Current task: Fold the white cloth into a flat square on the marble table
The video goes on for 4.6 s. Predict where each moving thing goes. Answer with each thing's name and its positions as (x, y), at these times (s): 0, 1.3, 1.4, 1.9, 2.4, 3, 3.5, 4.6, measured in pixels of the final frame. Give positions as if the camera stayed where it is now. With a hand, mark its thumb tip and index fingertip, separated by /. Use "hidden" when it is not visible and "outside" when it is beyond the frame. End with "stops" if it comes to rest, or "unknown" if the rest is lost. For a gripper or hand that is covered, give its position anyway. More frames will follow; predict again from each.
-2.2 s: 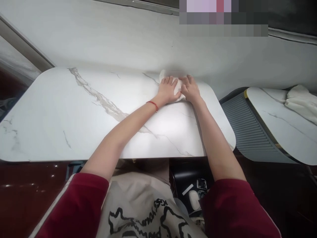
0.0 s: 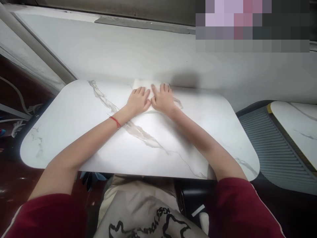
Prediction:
folded white cloth: (151, 95) (111, 98) (108, 95) (95, 95) (71, 130) (103, 101) (113, 107) (143, 98)
left hand: (148, 100)/(150, 92) (109, 99)/(110, 96) (106, 97)/(108, 92) (89, 90)/(91, 88) (73, 113)/(60, 113) (99, 97)/(98, 95) (111, 102)/(108, 102) (129, 109)/(134, 107)
right hand: (154, 96)/(154, 84) (118, 106)/(113, 95) (115, 102)/(110, 92) (98, 103)/(94, 93) (64, 145)/(63, 128) (108, 99)/(108, 95) (113, 108)/(117, 103) (150, 95)/(149, 92)

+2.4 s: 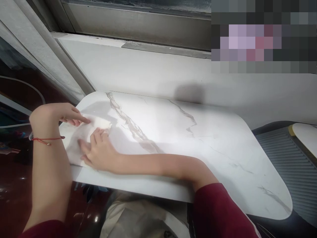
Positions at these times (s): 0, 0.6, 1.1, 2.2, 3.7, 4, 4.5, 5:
folded white cloth: (87, 139) (119, 112) (128, 119) (158, 112) (173, 140) (183, 121) (185, 113) (185, 112)
left hand: (91, 122)/(78, 122) (116, 109)/(114, 106) (127, 114)/(124, 114) (144, 123)/(148, 120) (167, 135)/(163, 135) (178, 118)/(179, 114) (189, 108)/(184, 103) (188, 105)/(185, 103)
right hand: (81, 155)/(81, 137) (124, 111)/(123, 107) (129, 120)/(132, 115) (164, 109)/(162, 105) (165, 144)/(170, 132) (180, 124)/(184, 115) (188, 114)/(189, 107) (187, 111)/(189, 106)

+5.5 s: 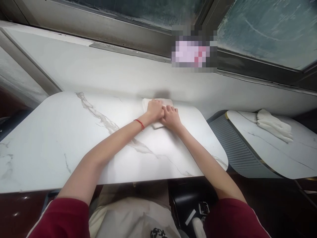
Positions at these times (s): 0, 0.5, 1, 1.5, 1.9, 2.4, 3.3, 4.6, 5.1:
folded white cloth: (158, 112) (196, 156) (202, 135) (173, 110) (173, 111) (166, 143) (147, 123) (143, 107) (143, 126)
left hand: (161, 109)/(160, 107) (196, 159)/(194, 155) (200, 139)/(199, 128) (176, 113)/(176, 105) (174, 114)/(174, 107) (168, 144)/(167, 135) (147, 121)/(150, 112) (141, 108)/(143, 102) (139, 130)/(141, 124)
right hand: (161, 115)/(162, 109) (199, 160)/(199, 147) (203, 134)/(199, 125) (179, 110)/(178, 103) (176, 112)/(175, 105) (168, 140)/(169, 131) (149, 121)/(149, 110) (145, 108)/(146, 98) (147, 127)/(146, 114)

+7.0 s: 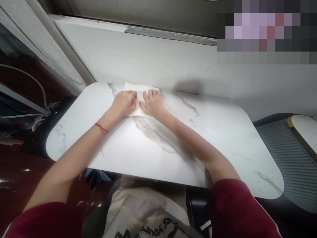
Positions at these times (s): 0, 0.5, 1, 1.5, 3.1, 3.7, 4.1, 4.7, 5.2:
folded white cloth: (140, 100) (117, 139) (115, 125) (115, 101) (101, 130) (111, 119) (125, 99) (127, 96) (129, 151)
left hand: (133, 102)/(136, 99) (119, 129)/(110, 128) (115, 115)/(109, 116) (115, 98)/(110, 98) unknown
right hand: (140, 101)/(145, 93) (114, 142)/(123, 127) (121, 135)/(121, 119) (121, 110)/(120, 99) (105, 138)/(96, 126) (113, 130)/(108, 115) (125, 108)/(123, 98) (130, 102)/(128, 89) (129, 157)/(137, 140)

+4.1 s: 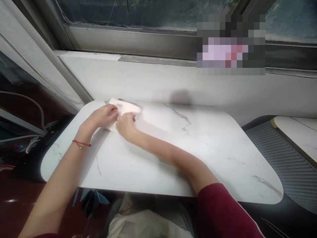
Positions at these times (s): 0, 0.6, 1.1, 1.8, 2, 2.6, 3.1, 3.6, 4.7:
folded white cloth: (121, 115) (124, 112) (126, 165) (152, 117) (150, 114) (154, 119) (171, 167) (176, 163) (175, 114)
left hand: (118, 114)/(117, 114) (120, 114)/(119, 106) (133, 150)/(126, 145) (142, 127)/(142, 115) (143, 127)/(144, 117) (148, 129)/(147, 118) (170, 165)/(165, 156) (178, 163)/(171, 153) (177, 113)/(175, 107)
right hand: (122, 123)/(119, 114) (127, 118)/(124, 106) (127, 172)/(135, 154) (152, 121)/(155, 111) (154, 116)/(155, 108) (158, 122)/(157, 116) (174, 163)/(173, 150) (180, 162)/(178, 146) (180, 111)/(178, 104)

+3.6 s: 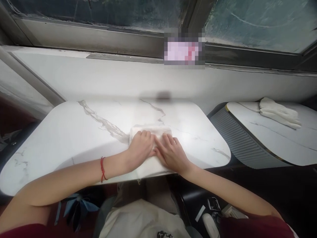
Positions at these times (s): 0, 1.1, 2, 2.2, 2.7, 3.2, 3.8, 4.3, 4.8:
folded white cloth: (153, 150) (151, 109) (171, 136) (188, 146) (197, 130) (180, 108) (178, 107) (177, 111) (175, 148)
left hand: (155, 150)/(148, 143) (153, 107)/(151, 103) (176, 136)/(170, 129) (194, 149)/(187, 136) (200, 129)/(195, 120) (184, 108)/(180, 103) (182, 103)/(178, 100) (180, 111)/(176, 105) (176, 149)/(176, 139)
right hand: (156, 148)/(154, 135) (154, 105)/(153, 100) (178, 133)/(175, 125) (196, 146)/(193, 136) (203, 128)/(200, 120) (187, 108)/(184, 102) (184, 104)/(182, 99) (183, 111)/(181, 104) (182, 145)/(180, 133)

